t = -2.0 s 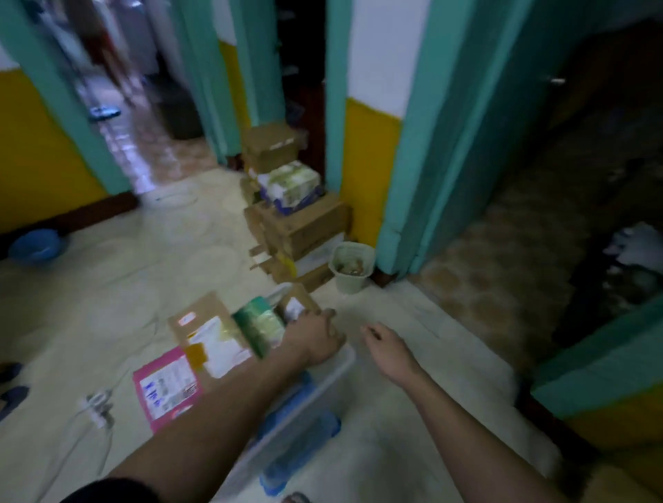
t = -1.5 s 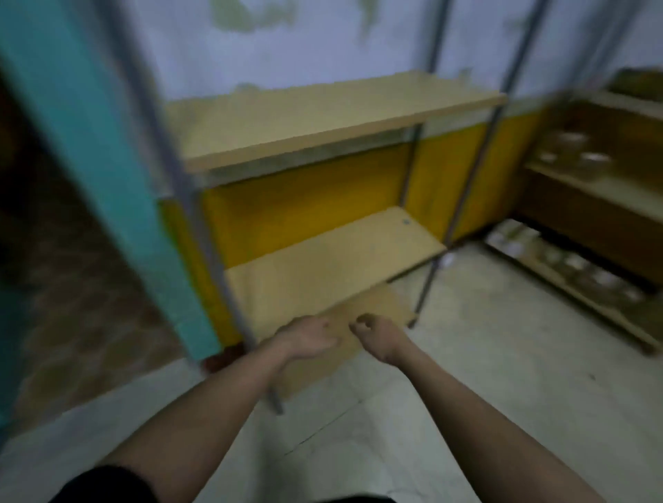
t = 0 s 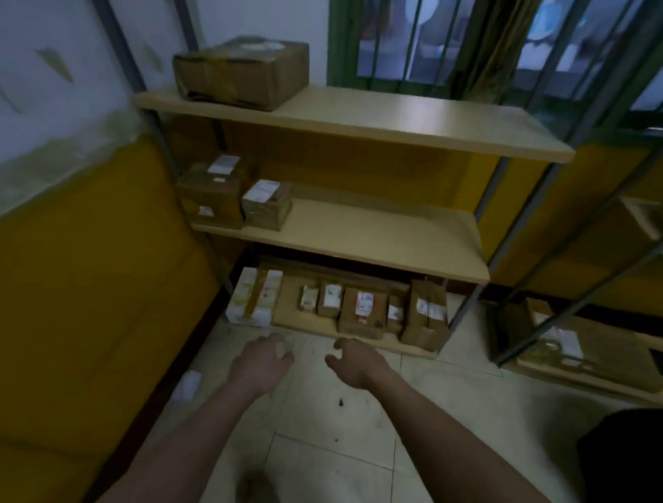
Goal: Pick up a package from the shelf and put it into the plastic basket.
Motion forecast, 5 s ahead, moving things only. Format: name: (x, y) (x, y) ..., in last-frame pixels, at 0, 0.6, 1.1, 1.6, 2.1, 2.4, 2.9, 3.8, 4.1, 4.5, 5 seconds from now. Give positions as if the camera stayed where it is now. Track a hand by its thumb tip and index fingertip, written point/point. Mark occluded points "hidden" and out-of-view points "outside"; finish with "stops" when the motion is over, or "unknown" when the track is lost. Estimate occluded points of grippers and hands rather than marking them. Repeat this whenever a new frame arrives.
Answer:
small taped parcel with yellowish label: (309, 298) (309, 298) (308, 299) (278, 294) (157, 330) outside hidden hidden hidden hidden hidden
left hand: (293, 350)/(282, 336) (287, 317)/(285, 311) (307, 303)/(307, 305) (271, 299)/(267, 300) (161, 340)/(129, 343) outside unknown
right hand: (326, 351)/(336, 340) (308, 321)/(313, 321) (305, 312)/(306, 307) (290, 298)/(293, 296) (189, 328)/(177, 320) (74, 502)/(42, 502) unknown

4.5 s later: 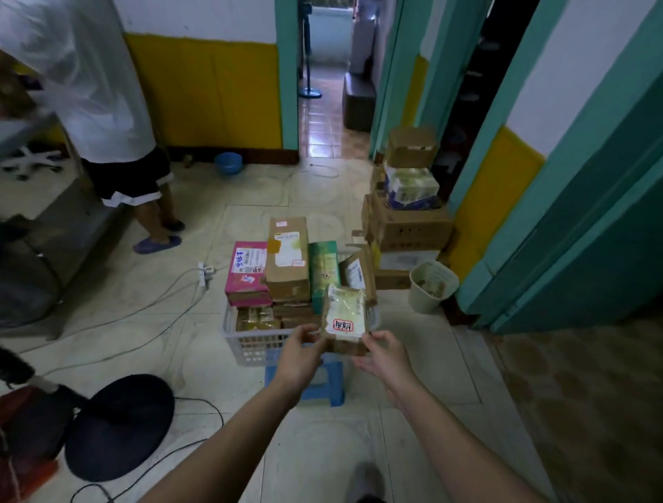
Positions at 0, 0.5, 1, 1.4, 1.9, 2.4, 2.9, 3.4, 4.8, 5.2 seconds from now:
small taped parcel with yellowish label: (345, 317) (329, 254) (323, 250) stops
left hand: (329, 336)/(322, 327) (332, 261)/(330, 250) (337, 250)/(335, 252) (425, 314)/(424, 312) unknown
right hand: (362, 336)/(364, 338) (338, 262)/(340, 262) (351, 259)/(346, 259) (440, 349)/(432, 358) unknown

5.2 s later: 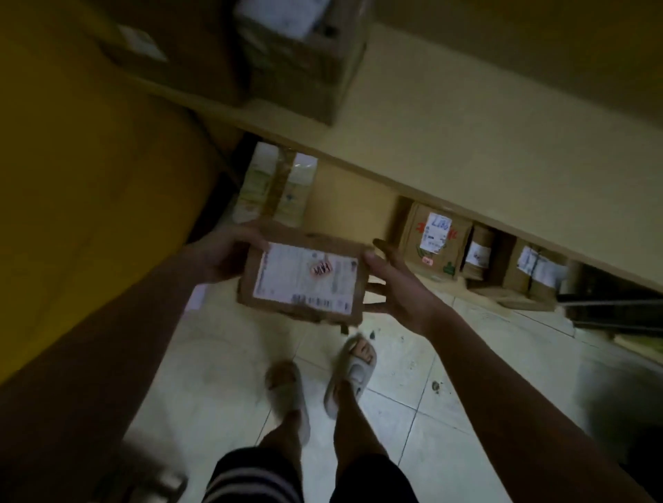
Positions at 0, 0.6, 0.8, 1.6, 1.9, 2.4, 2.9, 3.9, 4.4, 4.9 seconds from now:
small brown box with white label: (305, 278) (143, 255) outside hidden hidden hidden hidden hidden hidden hidden
left hand: (277, 252)/(287, 239) outside/(59, 220) outside unknown
right hand: (361, 256)/(367, 240) (197, 258)/(219, 219) outside/(16, 274) unknown

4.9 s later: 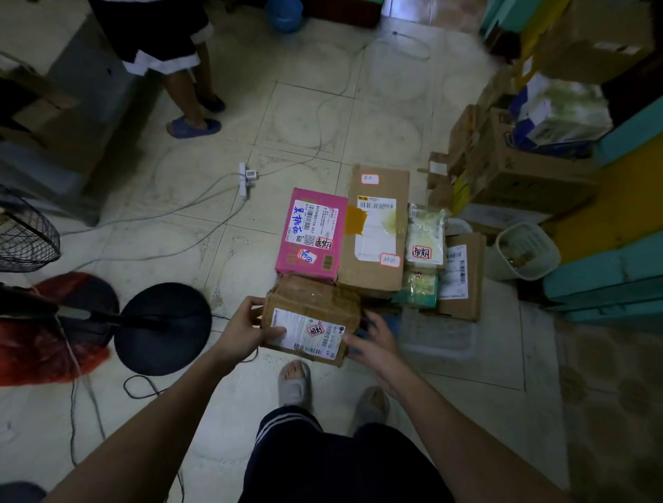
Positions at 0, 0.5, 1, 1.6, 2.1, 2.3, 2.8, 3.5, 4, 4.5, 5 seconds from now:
small brown box with white label: (309, 327) (311, 322) (312, 308) (307, 302) stops
left hand: (283, 334)/(272, 313) (285, 312)/(275, 312) (284, 298)/(274, 296) (433, 335)/(437, 320) outside unknown
right hand: (340, 339)/(358, 314) (350, 311)/(343, 323) (340, 309)/(345, 308) (452, 327)/(442, 334) outside unknown

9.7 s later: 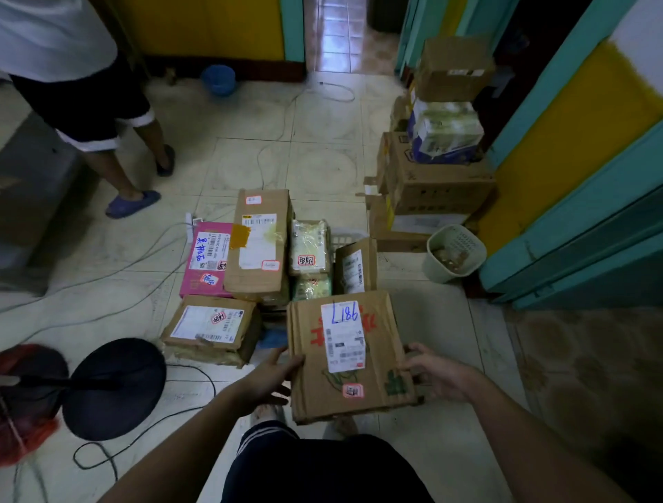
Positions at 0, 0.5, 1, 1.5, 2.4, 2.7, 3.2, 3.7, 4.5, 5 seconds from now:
square cardboard box marked 9817: (348, 355) (340, 350) (340, 310) (341, 304) (338, 309) (338, 309) (338, 309) hidden hidden hidden
left hand: (302, 354)/(292, 346) (293, 347)/(281, 331) (310, 338)/(288, 309) (307, 329)/(287, 307) (296, 301)/(279, 276) (328, 281)/(319, 250) outside unknown
right hand: (393, 373)/(396, 358) (389, 379)/(392, 358) (386, 341)/(390, 322) (384, 325)/(392, 307) (396, 310)/(417, 295) (407, 294)/(424, 281) outside unknown

